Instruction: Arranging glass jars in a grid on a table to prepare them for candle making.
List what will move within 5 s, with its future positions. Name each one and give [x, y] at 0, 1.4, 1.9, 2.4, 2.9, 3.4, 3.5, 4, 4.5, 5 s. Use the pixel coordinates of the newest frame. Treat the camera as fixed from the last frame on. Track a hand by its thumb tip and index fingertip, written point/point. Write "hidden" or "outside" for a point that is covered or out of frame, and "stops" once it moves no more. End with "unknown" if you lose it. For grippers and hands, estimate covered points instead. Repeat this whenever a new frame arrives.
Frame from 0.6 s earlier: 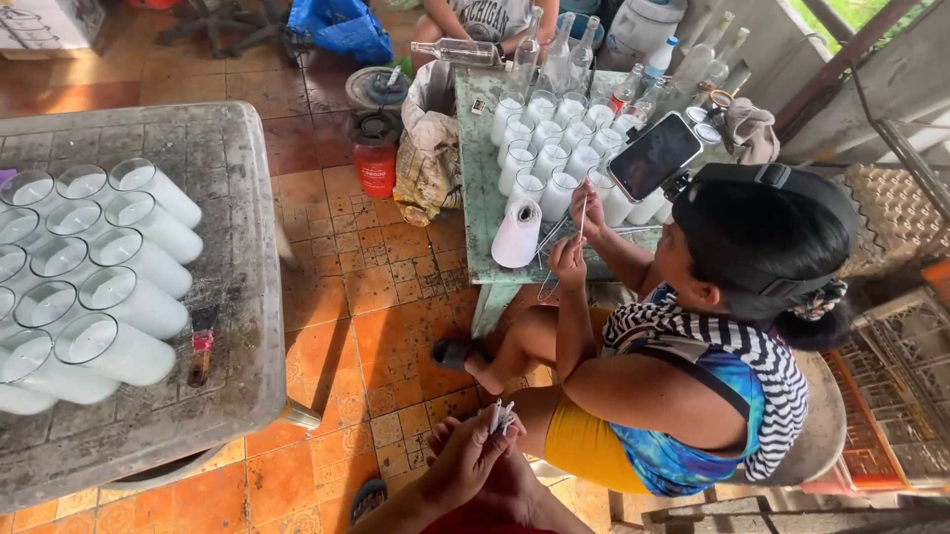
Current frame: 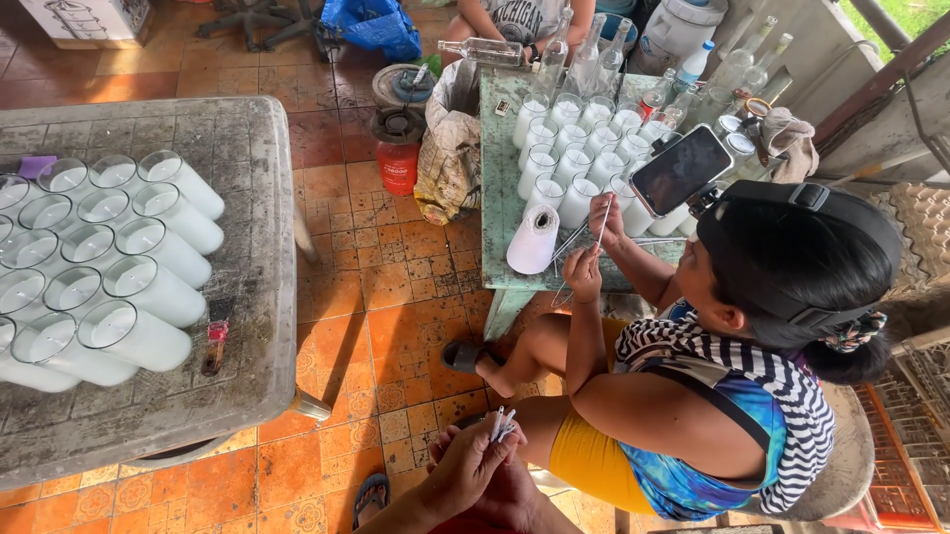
bundle of thin white wick sticks: [502, 426] [509, 409] [511, 388] [448, 387] [230, 374] [129, 374] [126, 373] [114, 394] [118, 416] [102, 411]
left hand: [515, 437]/[517, 444] [522, 414]/[527, 430] [524, 393]/[528, 407] [460, 402]/[469, 417] [232, 395]/[249, 396] [118, 407]/[157, 403] [108, 412]/[156, 405] [72, 359]/[133, 369] [105, 386]/[116, 388] [102, 385]/[120, 384]

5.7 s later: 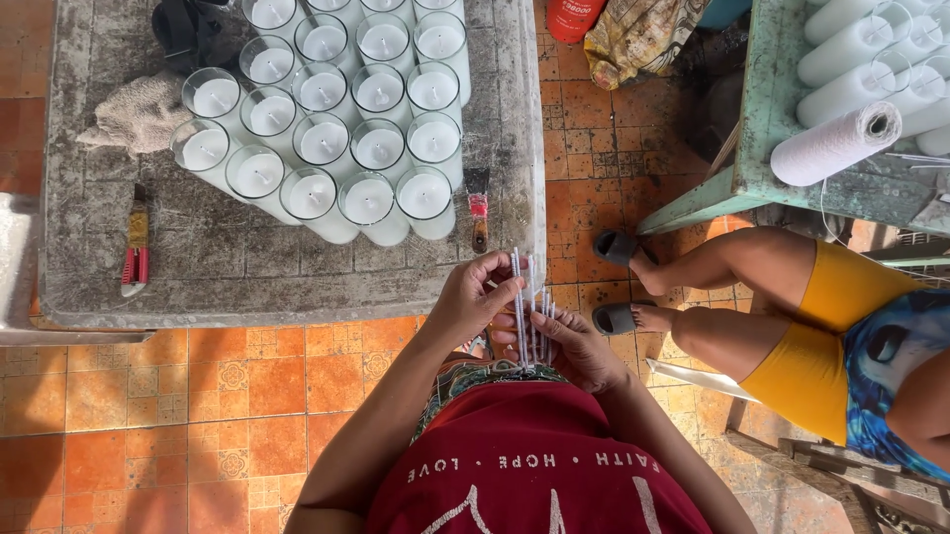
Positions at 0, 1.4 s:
left hand: [517, 285]/[515, 286] [494, 360]/[489, 359]
right hand: [524, 317]/[504, 312] [493, 365]/[493, 374]

